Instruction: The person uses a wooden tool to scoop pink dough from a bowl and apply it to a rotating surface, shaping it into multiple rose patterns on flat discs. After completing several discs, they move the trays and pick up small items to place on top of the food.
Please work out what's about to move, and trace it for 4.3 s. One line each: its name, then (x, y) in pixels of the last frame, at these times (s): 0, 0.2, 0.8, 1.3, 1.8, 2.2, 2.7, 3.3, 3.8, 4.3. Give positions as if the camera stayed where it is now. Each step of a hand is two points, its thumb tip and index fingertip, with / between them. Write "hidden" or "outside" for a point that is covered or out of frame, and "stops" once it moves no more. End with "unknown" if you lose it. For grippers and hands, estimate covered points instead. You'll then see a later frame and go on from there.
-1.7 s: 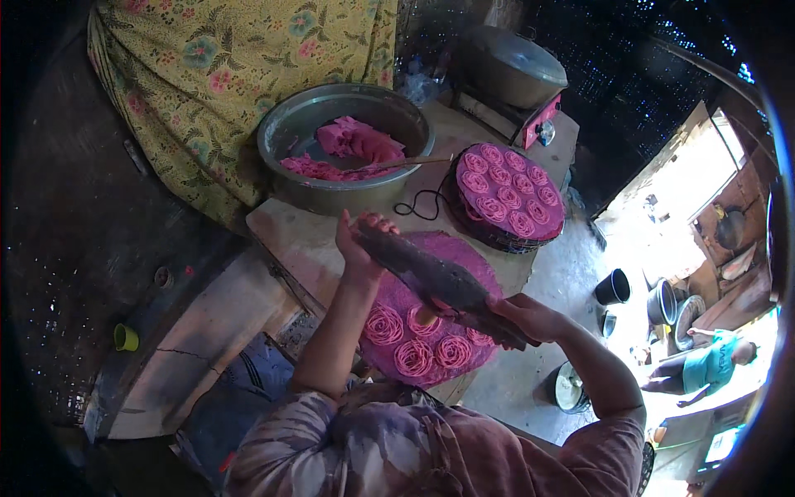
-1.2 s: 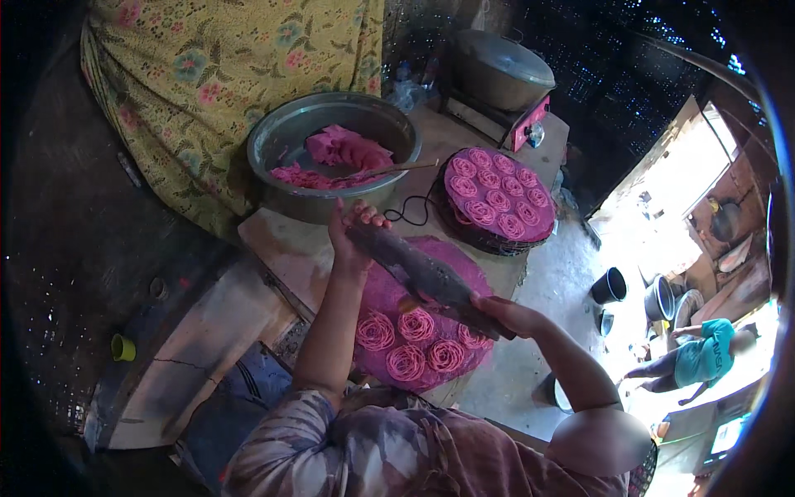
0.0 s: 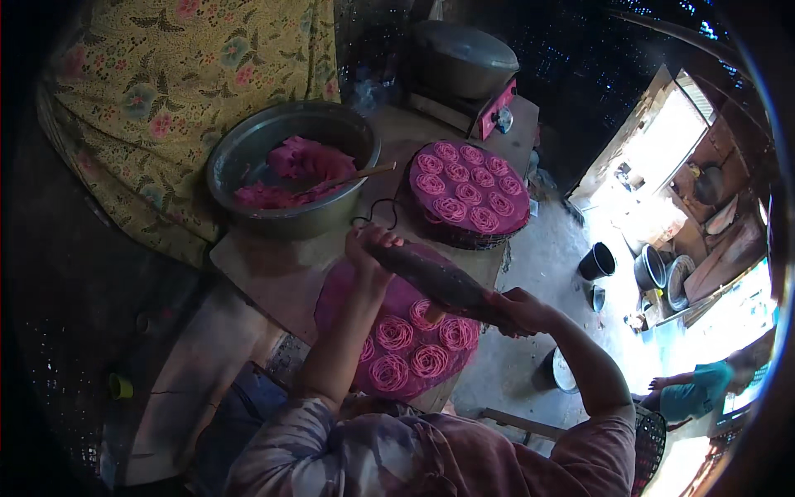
wooden press handle with plunger: (440, 281) (441, 278) (478, 268) (485, 263) (484, 273) (476, 252) (412, 334) (435, 260) (139, 247) (222, 253)
wooden press handle with brass cylinder: (435, 303) (434, 299) (470, 287) (475, 282) (474, 289) (460, 277) (425, 347) (314, 296) (82, 360) (188, 264)
left hand: (357, 224)/(365, 238) (362, 224)/(371, 233) (412, 207)/(416, 219) (416, 194)/(418, 209) (414, 207)/(415, 221) (367, 166)/(408, 168) (447, 326)/(451, 315) (317, 313)/(316, 293) (95, 346)/(73, 325) (217, 249)/(191, 240)
right hand: (487, 291)/(498, 327) (479, 292)/(487, 318) (513, 275)/(521, 314) (521, 273)/(527, 309) (515, 280)/(525, 315) (524, 262)/(519, 302) (450, 282)/(452, 290) (387, 146)/(381, 115) (274, 153)/(276, 148) (318, 134)/(322, 130)

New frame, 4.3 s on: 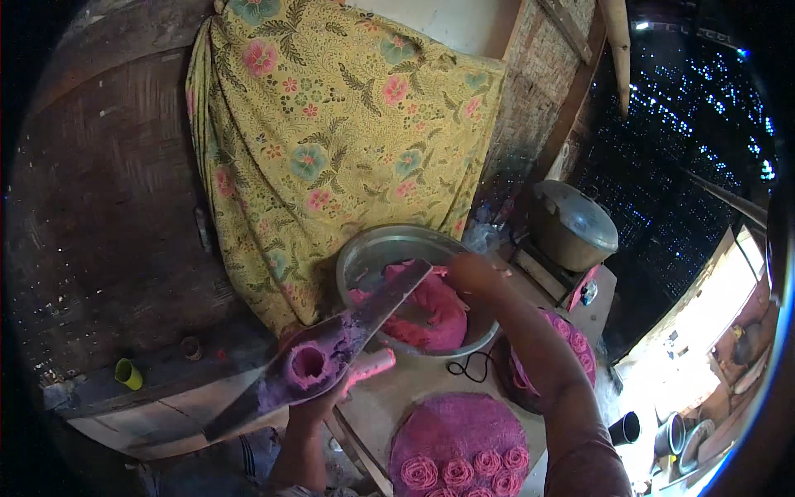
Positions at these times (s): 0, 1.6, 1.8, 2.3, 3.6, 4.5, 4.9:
wooden press handle with plunger: (354, 369) (342, 418) (335, 425) (319, 424) (304, 442) (530, 439) (469, 440)
wooden press handle with brass cylinder: (311, 360) (442, 394) (434, 403) (418, 403) (225, 391) (447, 454) (441, 465)
thin wooden spatula: hidden (502, 373) (502, 419) (478, 423) (452, 322) (480, 325) (480, 325)
left hand: (350, 363)/(323, 341) (450, 400)/(442, 374) (449, 414)/(438, 388) (427, 408)/(412, 391) (260, 397)/(247, 378) (471, 472)/(480, 449) (462, 490)/(476, 456)
right hand: (457, 279)/(460, 276) (546, 369)/(531, 356) (503, 444)/(504, 428) (502, 439)/(494, 424) (456, 326)/(454, 312) (518, 484)/(548, 418) (520, 477)/(490, 447)

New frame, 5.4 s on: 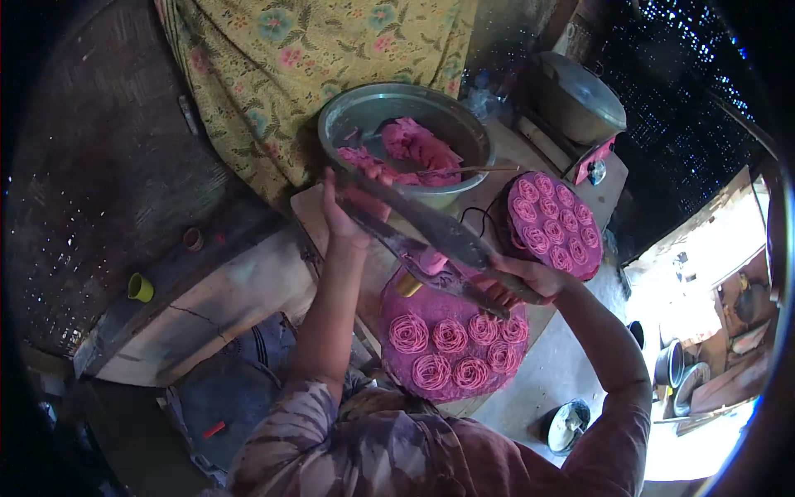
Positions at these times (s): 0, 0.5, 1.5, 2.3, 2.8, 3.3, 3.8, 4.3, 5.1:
wooden press handle with plunger: (442, 235) (422, 247) (427, 240) (474, 256) (468, 266) (499, 262) (505, 259) (495, 265) (526, 270)
wooden press handle with brass cylinder: (420, 267) (413, 275) (420, 264) (468, 279) (463, 288) (493, 285) (501, 281) (495, 285) (522, 291)
left hand: (325, 169)/(360, 163) (326, 195)/(343, 197) (324, 177)/(346, 186) (384, 203)/(398, 207) (382, 216)/(401, 223) (415, 214)/(432, 219) (410, 216)/(428, 222) (408, 231)/(424, 238) (443, 228)/(457, 237)
right hand: (496, 253)/(471, 281) (472, 264)/(473, 296) (477, 265)/(473, 294) (518, 272)/(522, 307) (511, 284)/(519, 310) (540, 273)/(544, 304) (548, 265)/(556, 291) (535, 270)/(547, 291) (564, 272)/(575, 300)

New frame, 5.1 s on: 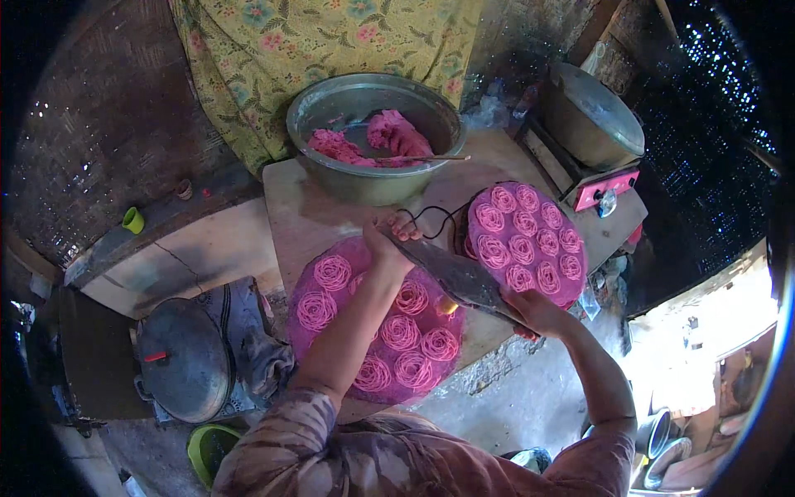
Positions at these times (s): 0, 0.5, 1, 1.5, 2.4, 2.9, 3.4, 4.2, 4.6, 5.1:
wooden press handle with plunger: (460, 277) (459, 277) (474, 289) (467, 285) (312, 362) (457, 332) hidden (373, 402) (242, 359) (379, 265)
wooden press handle with brass cylinder: (448, 299) (448, 297) (462, 305) (461, 305) (317, 389) (426, 354) hidden (331, 379) (344, 384) (288, 224)
left hand: (379, 213)/(388, 223) (373, 210)/(380, 223) (391, 217)/(397, 232) (381, 222)/(383, 237) (166, 263)/(178, 302) (355, 313)/(415, 267) (357, 254)/(376, 234) (405, 448)/(459, 405) (363, 411)/(409, 369) (292, 245)/(302, 226)
right hand: (506, 289)/(519, 328) (503, 290)/(511, 321) (531, 294)/(503, 317) (508, 299)/(459, 311) (470, 307)/(473, 273) (475, 423)/(478, 400) unknown

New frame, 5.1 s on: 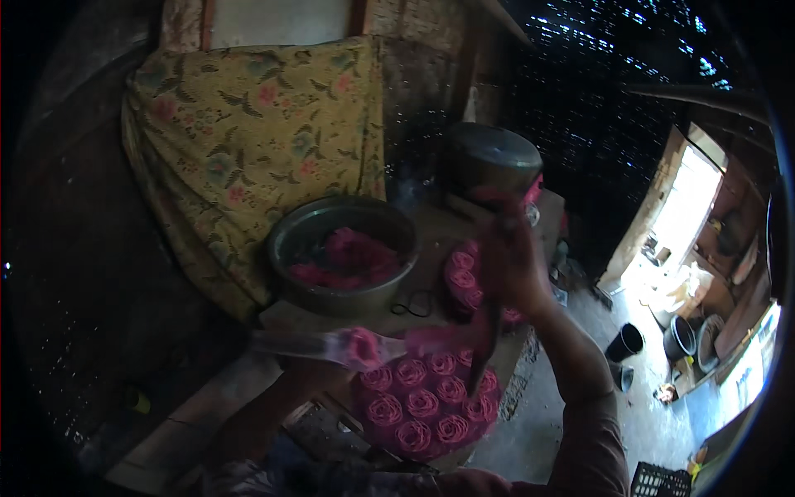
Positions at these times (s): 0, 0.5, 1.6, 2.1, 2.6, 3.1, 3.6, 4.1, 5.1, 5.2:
wooden press handle with plunger: (478, 329) (263, 294) (291, 326) (225, 310) (244, 280) (244, 263) (270, 271) (240, 263) (286, 274) (264, 271)
wooden press handle with brass cylinder: (358, 348) (168, 334) (258, 319) (285, 257) (333, 235) (324, 221) (296, 206) (311, 219) (311, 208) (314, 213)
thin wooden spatula: hidden hidden hidden (411, 232) (367, 234) (362, 206) (357, 211) (358, 208) (361, 163) (335, 179)
left hand: (369, 361)/(370, 344) (182, 346)/(172, 312) (291, 314)/(266, 300) (300, 259)/(287, 247) (349, 239)/(334, 232) (334, 223)/(324, 216) (316, 208)/(304, 203) (324, 220)/(314, 211) (333, 208)/(324, 202) (328, 213)/(322, 207)
right hand: (481, 236)/(482, 201) (368, 249)/(370, 245) (392, 255)/(394, 254) (461, 242)/(444, 241) (395, 238)/(381, 222) (391, 215)/(376, 203) (390, 235)/(386, 221) (393, 218)/(380, 206) (389, 215)/(381, 192) (366, 233)/(357, 206)

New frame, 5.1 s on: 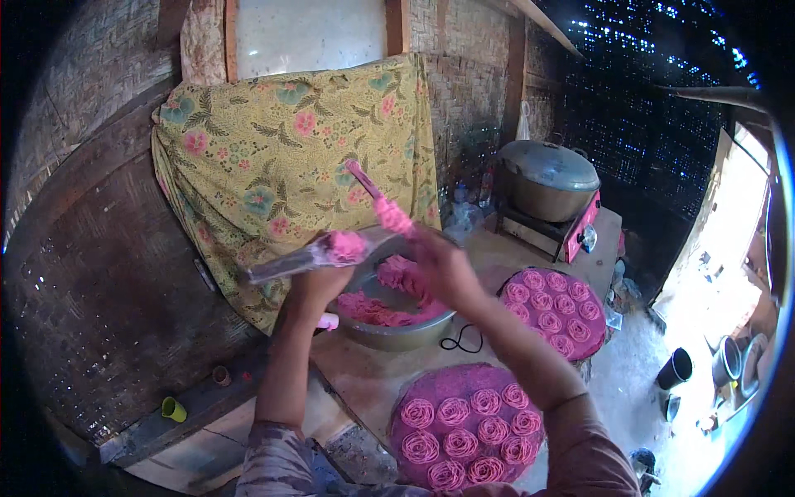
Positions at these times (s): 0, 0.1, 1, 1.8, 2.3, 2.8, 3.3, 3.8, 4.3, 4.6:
wooden press handle with plunger: (311, 319) (288, 315) (236, 329) (501, 399) (459, 438) (528, 442) (708, 395) (702, 391) stops
wooden press handle with brass cylinder: (335, 250) (339, 254) (294, 272) (382, 389) (438, 449) (478, 466) (667, 404) (666, 398) stops
thin wooden spatula: (383, 205) (355, 224) (383, 272) (438, 307) stops
left hand: (359, 250)/(349, 244) (354, 255)/(347, 247) (298, 264)/(294, 261) (401, 393)/(392, 377) (468, 477)/(472, 454) outside/(479, 474) outside outside outside outside/(495, 494)
right hand: (418, 259)/(409, 233) (394, 278)/(383, 250) (394, 294)/(386, 278) (527, 372)/(492, 377) (467, 484)/(469, 410) outside/(513, 488) (682, 454)/(642, 424) (686, 441)/(646, 418) stops

